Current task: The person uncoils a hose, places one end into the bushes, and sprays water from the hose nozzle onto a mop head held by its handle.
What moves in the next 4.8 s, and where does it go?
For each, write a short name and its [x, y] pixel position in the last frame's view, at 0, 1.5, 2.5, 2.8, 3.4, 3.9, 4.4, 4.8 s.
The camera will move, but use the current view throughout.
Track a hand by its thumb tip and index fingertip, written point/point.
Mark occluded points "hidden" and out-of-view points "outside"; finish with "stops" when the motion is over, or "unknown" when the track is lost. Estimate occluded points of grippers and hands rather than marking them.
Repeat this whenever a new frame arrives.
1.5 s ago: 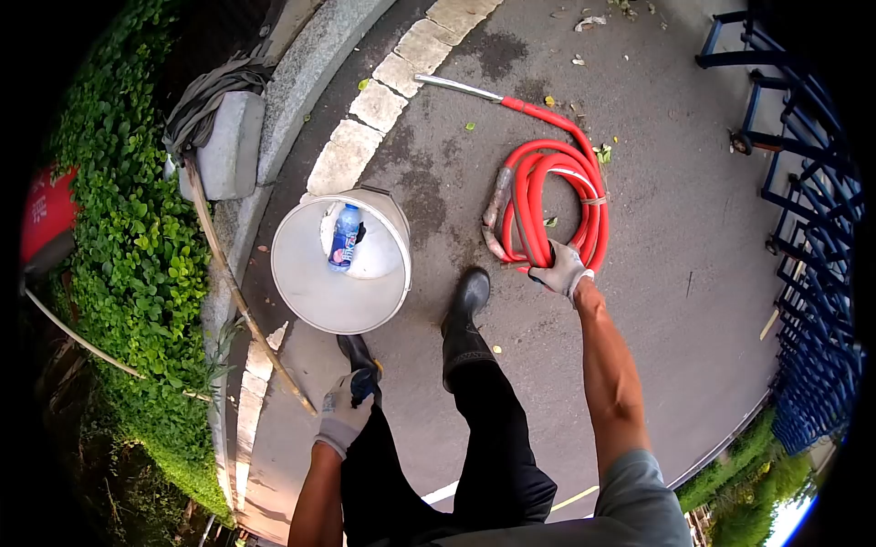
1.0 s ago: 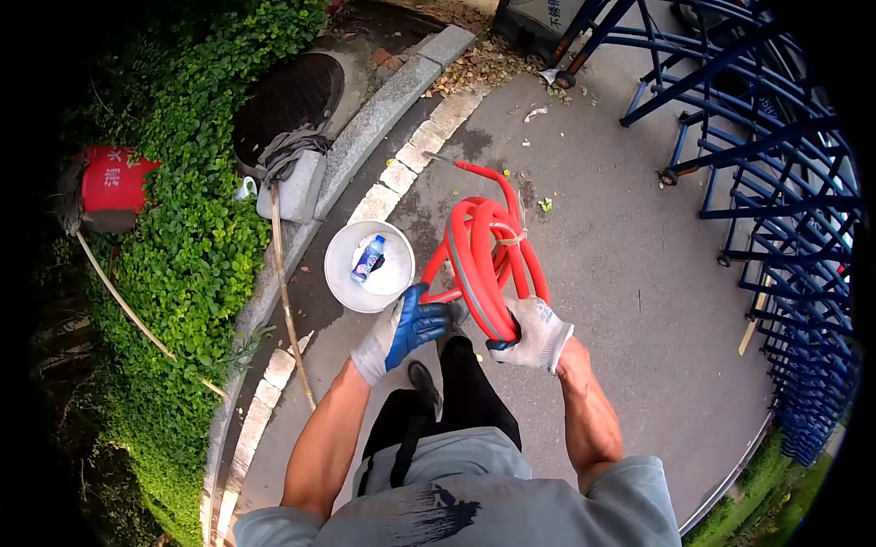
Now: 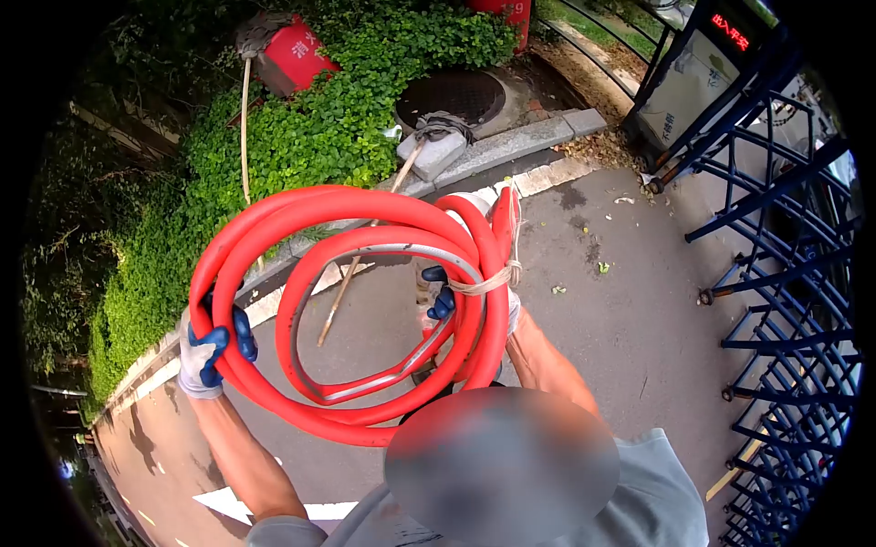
red hose with metal nozzle: [359, 294] [354, 412] [355, 419] [355, 400] [324, 411] [344, 397] [371, 383] [363, 378]
beige tie string: [487, 283] [327, 394] [336, 388] [327, 390] [265, 434] [349, 394] [382, 374] [364, 388]
left hand: [226, 334]/[228, 282] [304, 409]/[301, 406] [329, 426]/[315, 411] [298, 406]/[300, 404] [223, 437]/[205, 423] [197, 487]/[178, 460] [364, 446]/[360, 432] [347, 423]/[331, 402]
right hand: [498, 230]/[444, 230] [357, 376]/[349, 359] [356, 387]/[346, 366] [361, 391]/[350, 366] [338, 427]/[321, 391] [349, 414]/[346, 389] [383, 393]/[377, 379] [375, 407]/[368, 375]

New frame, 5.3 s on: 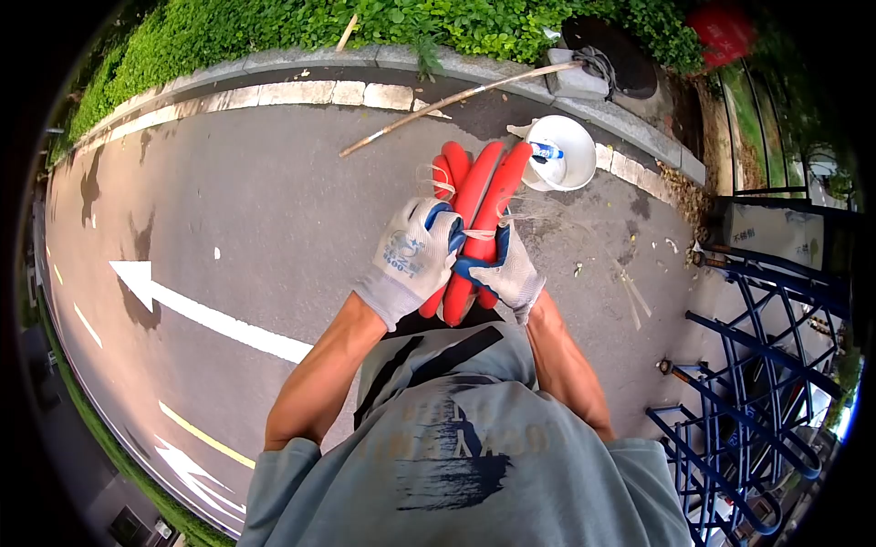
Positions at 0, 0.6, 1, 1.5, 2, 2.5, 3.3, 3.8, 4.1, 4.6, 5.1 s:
red hose with metal nozzle: [476, 219] [435, 245] [444, 246] [511, 234] [464, 195] [421, 221] [375, 237] [405, 230] [411, 233] [408, 239] [342, 208]
beige tie string: [476, 232] [422, 190] [264, 158] [407, 180] [540, 232] stops
left hand: [451, 250]/[456, 226] [360, 157]/[359, 134] [60, 208]/[67, 189] [349, 205]/[342, 187] [433, 203]/[466, 204] [381, 232]/[405, 214] [321, 262]/[337, 236] [363, 276]/[394, 251] [355, 281]/[373, 254] [344, 292]/[359, 260] [324, 234]/[339, 216]
right hand: [460, 273]/[475, 217] [438, 268]/[418, 247] [448, 271]/[442, 242] [534, 254]/[516, 228] [448, 266]/[496, 194] [438, 272]/[461, 213] [439, 254]/[448, 196] [455, 219]/[455, 193] [506, 193]/[501, 190] [569, 227]/[553, 173] [371, 226]/[372, 187]

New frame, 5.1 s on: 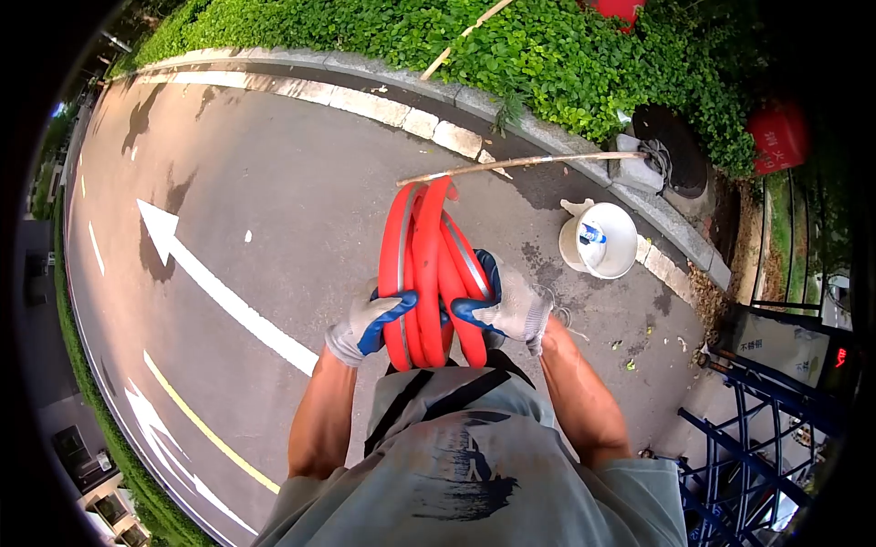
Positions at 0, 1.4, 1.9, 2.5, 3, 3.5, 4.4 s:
red hose with metal nozzle: [428, 276] [211, 103] [151, 109] [125, 87] [112, 103] [114, 105] [113, 111]
left hand: [407, 297]/[419, 278] [201, 110]/[213, 108] [143, 123]/[149, 123] [105, 124]/[112, 123] [100, 126]/[104, 127] [90, 160]/[93, 159] [111, 162]/[109, 173]
right hand: [456, 305]/[461, 264] [214, 97]/[219, 87] [180, 57]/[181, 53] [159, 33]/[158, 37] [144, 50]/[142, 47] [160, 34]/[161, 34] [146, 11]/[146, 13]

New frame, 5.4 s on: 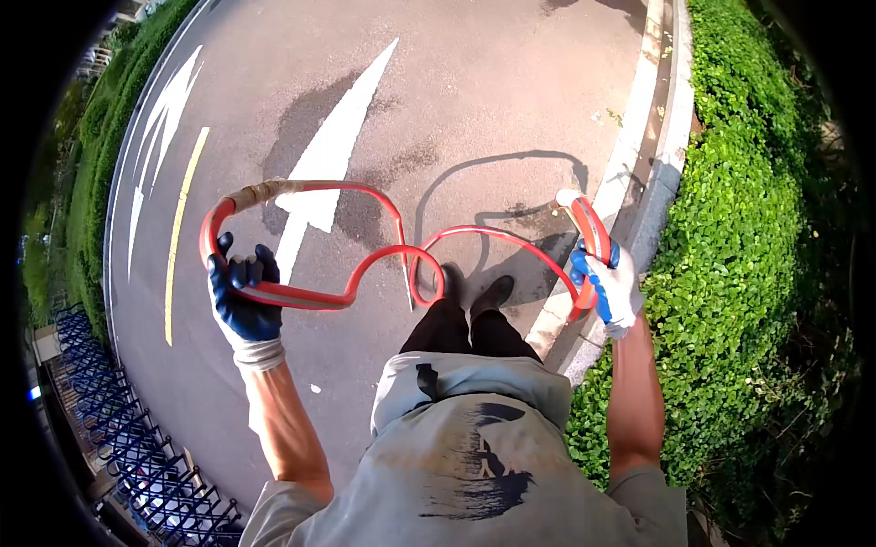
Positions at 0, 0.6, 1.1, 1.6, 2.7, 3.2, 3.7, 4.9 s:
red hose with metal nozzle: [431, 263] [409, 301] [476, 318] [510, 394] [559, 350] [649, 294] [667, 206] [685, 7]
left hand: [214, 262]/[228, 238] [308, 284]/[338, 273] [274, 247]/[291, 238] [83, 320]/[86, 323] [246, 315]/[246, 321] [335, 249]/[330, 235] [489, 120]/[484, 120] outside
right hand: [585, 260]/[581, 240] [411, 395]/[426, 348] [549, 478]/[571, 439] [579, 398]/[591, 378] [713, 411]/[721, 408] [704, 375]/[717, 365] [735, 288]/[743, 282] [776, 130]/[779, 135]

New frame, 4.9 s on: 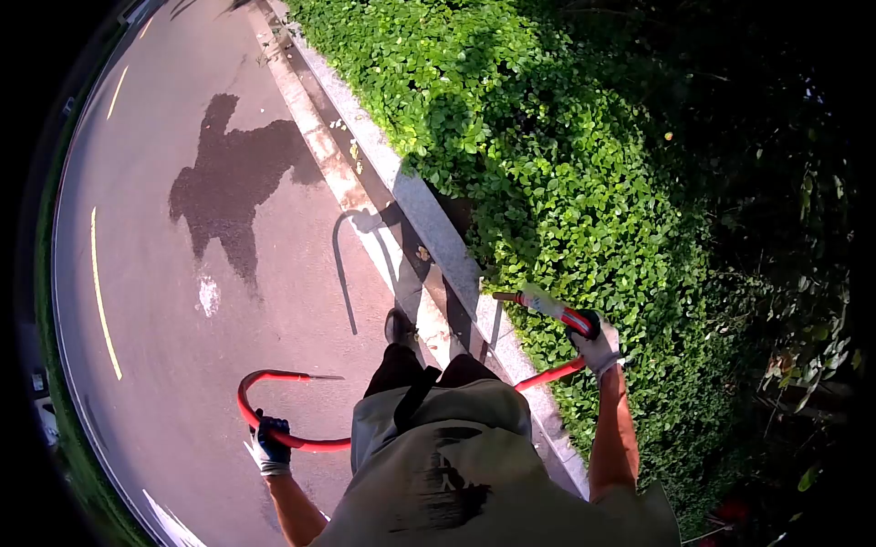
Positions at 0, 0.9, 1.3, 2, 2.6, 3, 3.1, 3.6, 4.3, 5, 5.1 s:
red hose with metal nozzle: [335, 444] [333, 174] [337, 115] [427, 97] [481, 115] [488, 108] stops
left hand: [261, 419]/[260, 410] [226, 197]/[233, 192] [237, 134]/[240, 144] [288, 130]/[286, 141] [312, 103]/[299, 117] [341, 87]/[324, 86] [344, 84]/[330, 80] [366, 80]/[350, 74] [391, 60]/[376, 65] [399, 56]/[385, 66] [400, 57]/[386, 66]
right hand: [572, 334]/[581, 319] [520, 154]/[530, 141] [508, 98]/[522, 84] [542, 95]/[547, 93] [534, 119]/[537, 120] [529, 114]/[529, 114] [531, 113]/[530, 113] [526, 121]/[529, 124] stops

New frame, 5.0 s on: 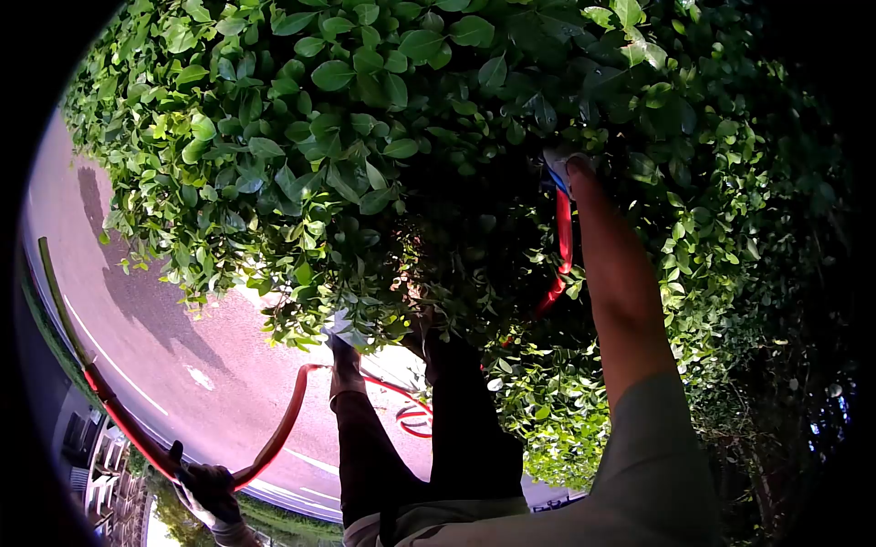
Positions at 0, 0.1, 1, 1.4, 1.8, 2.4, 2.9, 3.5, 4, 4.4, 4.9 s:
red hose with metal nozzle: [402, 394] [404, 392] [399, 410] [381, 467] outside outside outside outside outside outside outside
left hand: [176, 467]/[171, 443] [177, 465]/[172, 442] [179, 475]/[170, 447] [177, 506]/[165, 477] [201, 509]/[187, 490] [243, 536]/[235, 528] outside outside outside outside [428, 539]/[429, 538]
right hand: [540, 147]/[545, 146] [540, 145]/[544, 147] [544, 162]/[553, 145] [559, 283]/[576, 269] [470, 470]/[468, 468] [386, 541]/[397, 530] outside outside outside outside outside

